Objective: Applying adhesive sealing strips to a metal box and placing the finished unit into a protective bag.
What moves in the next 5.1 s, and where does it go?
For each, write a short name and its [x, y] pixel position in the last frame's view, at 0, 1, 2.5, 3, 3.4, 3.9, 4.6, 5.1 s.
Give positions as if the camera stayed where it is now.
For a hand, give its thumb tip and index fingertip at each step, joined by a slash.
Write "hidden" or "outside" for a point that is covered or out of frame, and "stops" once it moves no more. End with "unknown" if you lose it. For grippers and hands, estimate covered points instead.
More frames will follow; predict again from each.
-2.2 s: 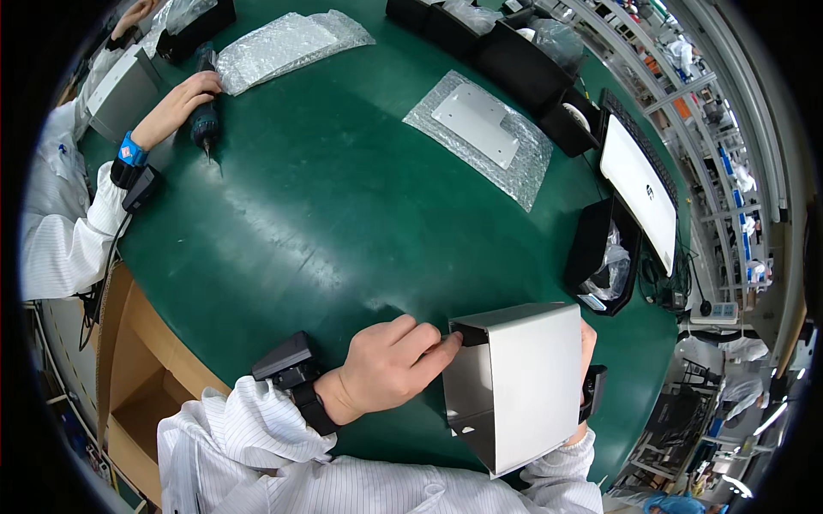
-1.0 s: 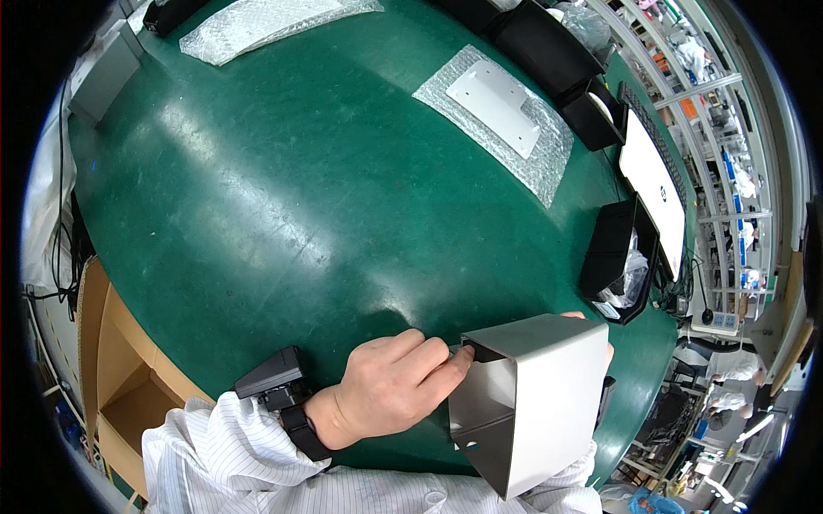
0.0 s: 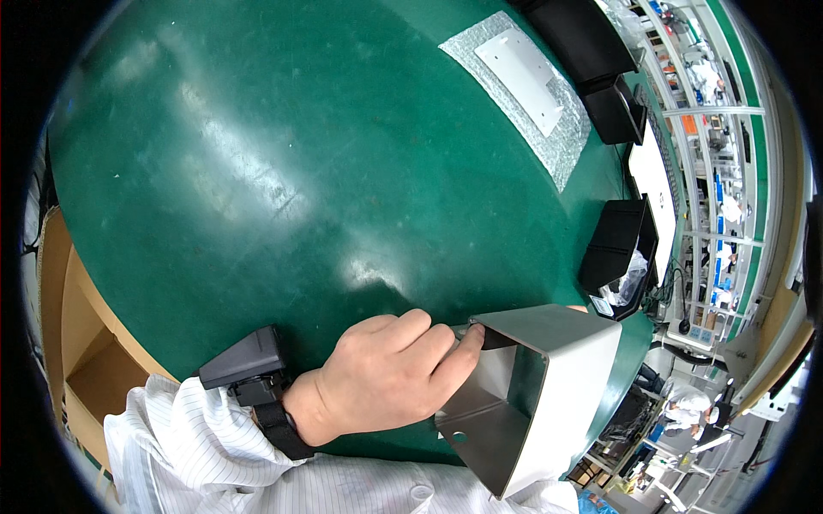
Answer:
grey metal box housing: [527, 392] [533, 393] [540, 398] [540, 395] [541, 393] [543, 398] [551, 396] [550, 396]
black adhesive strip: [498, 339] [512, 332] [520, 337] [519, 333] [519, 331] [524, 336] stops
left hand: [452, 349]/[471, 342] [476, 328]/[464, 327] [464, 366]/[490, 341] [468, 363]/[489, 337] [466, 364]/[489, 337] [466, 370]/[486, 343] stops
right hand: [562, 328]/[559, 308] [563, 325]/[564, 308] [563, 320]/[570, 304] [562, 317]/[572, 301] [567, 319]/[581, 303] [581, 337]/[597, 314] [589, 324]/[596, 299] [581, 326]/[587, 303]

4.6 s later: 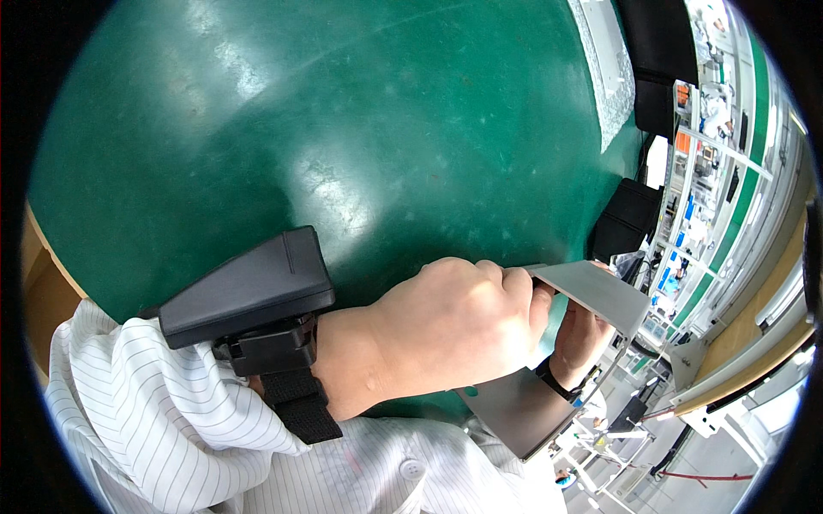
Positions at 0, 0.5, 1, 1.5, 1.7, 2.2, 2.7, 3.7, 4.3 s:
grey metal box housing: [558, 353] [561, 354] [559, 353] [561, 354] [558, 353] [549, 358] [545, 356] [538, 356] [531, 359]
black adhesive strip: [544, 285] [547, 286] [545, 285] [555, 285] [551, 281] [549, 273] [572, 283] [562, 281] [554, 287]
left hand: [496, 313]/[517, 288] [497, 313]/[517, 289] [497, 314]/[518, 290] [502, 309]/[523, 289] [499, 306]/[518, 287] [507, 300]/[529, 285] [512, 291]/[554, 257] [502, 277]/[547, 254] [503, 277]/[550, 254]
right hand: [592, 289]/[600, 267] [588, 289]/[596, 268] [591, 290]/[594, 276] [582, 280]/[586, 270] [580, 274]/[586, 266] [578, 308]/[588, 284] [567, 297]/[579, 266] [534, 303]/[547, 250] [532, 303]/[553, 256]

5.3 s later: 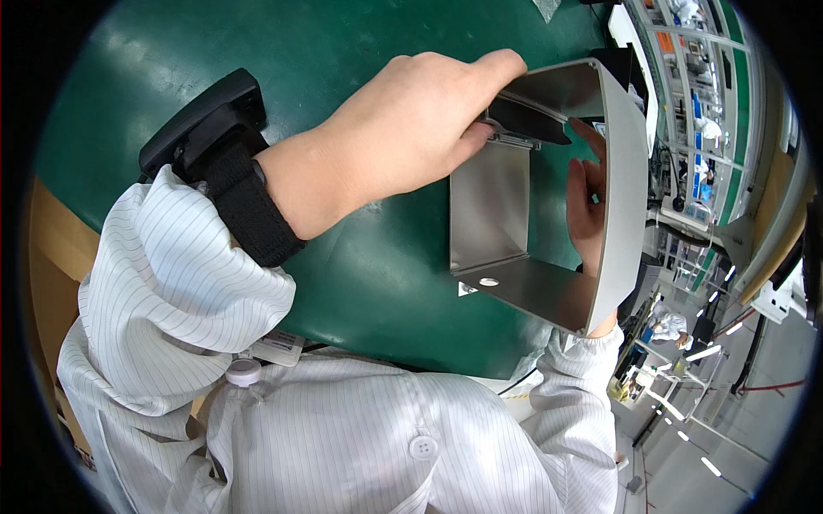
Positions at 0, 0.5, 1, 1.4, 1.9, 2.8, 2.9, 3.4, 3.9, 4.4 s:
grey metal box housing: [548, 199] [554, 221] [552, 223] [545, 220] [540, 233] [547, 240] [545, 238] [544, 235] [546, 225] [433, 142]
black adhesive strip: [527, 121] [546, 139] [547, 141] [523, 138] [524, 148] [547, 151] [546, 148] [533, 149] [539, 143] [576, 122]
left hand: [480, 124]/[509, 78] [494, 139]/[518, 100] [492, 138]/[512, 107] [473, 141]/[505, 104] [512, 144]/[491, 141] [540, 168]/[498, 152] [528, 166]/[494, 147] [466, 148]/[508, 132] [492, 150]/[478, 132] [455, 78]/[462, 67]
right hand: [568, 171]/[567, 127] [586, 190]/[577, 142] [605, 167]/[586, 146] [577, 153]/[557, 144] [569, 162]/[542, 154] [521, 166]/[544, 142] [527, 165]/[539, 139] [561, 180]/[575, 153] [548, 178]/[554, 160] [615, 166]/[635, 164]

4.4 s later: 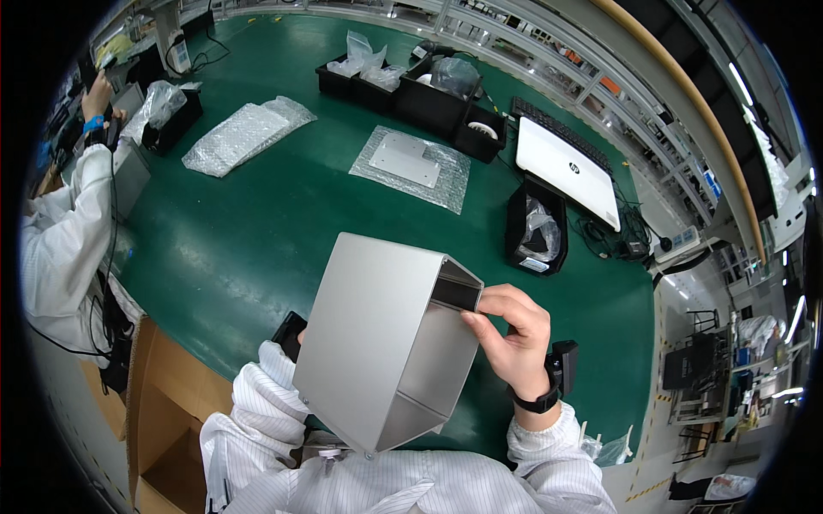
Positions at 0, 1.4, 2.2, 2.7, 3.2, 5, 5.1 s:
grey metal box housing: [383, 339] [380, 316] [456, 292] [469, 297] [473, 307] [472, 326] [469, 324]
black adhesive strip: [455, 294] [441, 288] [431, 276] [428, 286] [422, 297] [414, 294] [407, 284]
left hand: [396, 297]/[401, 287] [404, 299]/[413, 293] [418, 289]/[405, 293] [418, 301]/[407, 303] [416, 313]/[400, 313] [412, 307]/[398, 306] [403, 298]/[392, 295]
right hand: [463, 313]/[471, 306] [464, 308]/[472, 304] [454, 284]/[463, 266] [454, 298]/[450, 276] [442, 319]/[431, 285] [466, 311]/[455, 298] [458, 305]/[451, 289]

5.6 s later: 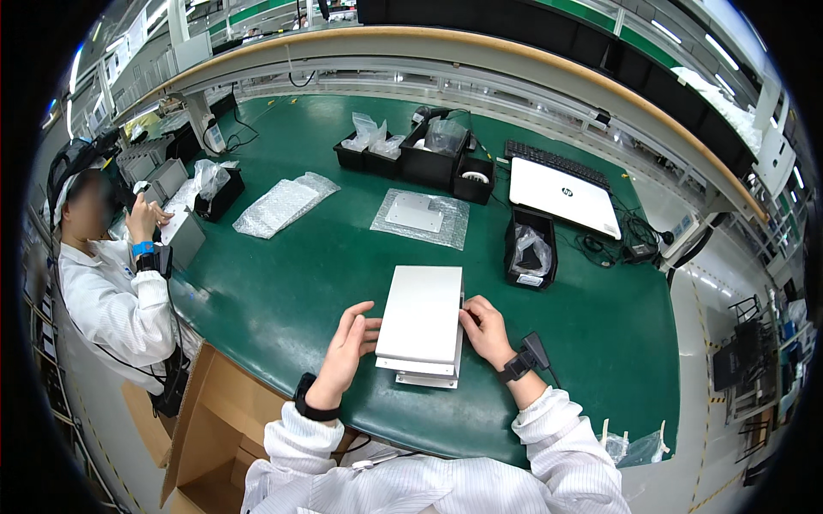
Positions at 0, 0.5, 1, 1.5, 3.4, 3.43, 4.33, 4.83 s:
grey metal box housing: [422, 321] [370, 323] [342, 303] [321, 213] stops
black adhesive strip: [416, 312] [407, 313] [372, 291] hidden hidden hidden hidden hidden
unit in white protective bag: hidden hidden hidden hidden [236, 424] [236, 424] [275, 417] [194, 471]
large cardboard box with flaps: [225, 437] [225, 437] [225, 437] [225, 437] [227, 470] [222, 473] [208, 459] [215, 480]
left hand: [363, 317]/[372, 306] [352, 347]/[320, 319] [361, 351]/[315, 302] [334, 259]/[304, 215] [271, 432]/[275, 408] [280, 431]/[278, 407] [277, 433]/[246, 414] [205, 513]/[177, 490]
right hand: [458, 312]/[460, 310] [415, 297]/[421, 301] [394, 353]/[392, 318] [389, 360]/[375, 344] [346, 427]/[317, 410] [337, 437]/[303, 417] [301, 427]/[269, 420] [302, 441]/[272, 425]

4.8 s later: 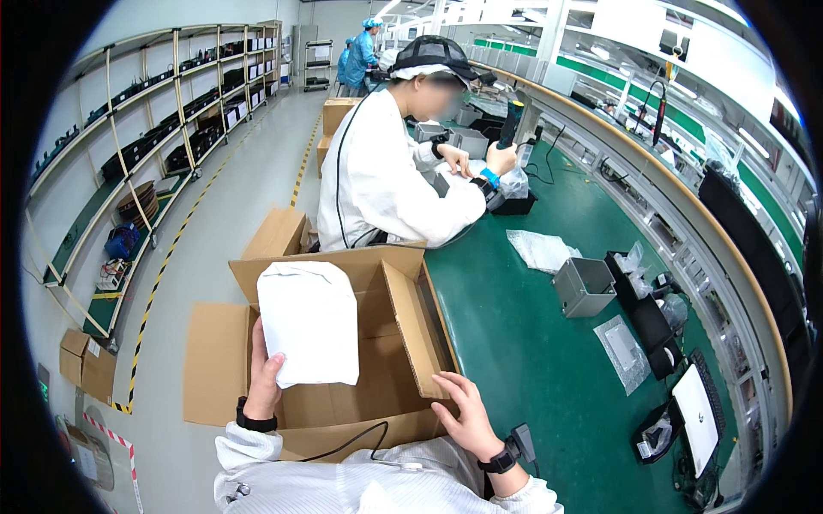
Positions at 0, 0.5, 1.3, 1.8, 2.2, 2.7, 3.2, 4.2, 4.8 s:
unit in white protective bag: [309, 324] [600, 408] [621, 436] [624, 444] [616, 437] [609, 427] [621, 433] [615, 443] [626, 440]
large cardboard box with flaps: [337, 353] [497, 323] stops
left hand: [287, 356]/[278, 316] [558, 411]/[566, 365] [629, 408]/[645, 400] [704, 365]/[724, 322] unknown
right hand: [439, 406]/[439, 376] [595, 451]/[628, 412] [603, 471]/[643, 453] [613, 479]/[642, 460] [607, 471]/[637, 452] [579, 467]/[626, 451] [605, 474]/[646, 441] [640, 416]/[628, 438] [632, 461]/[663, 444]

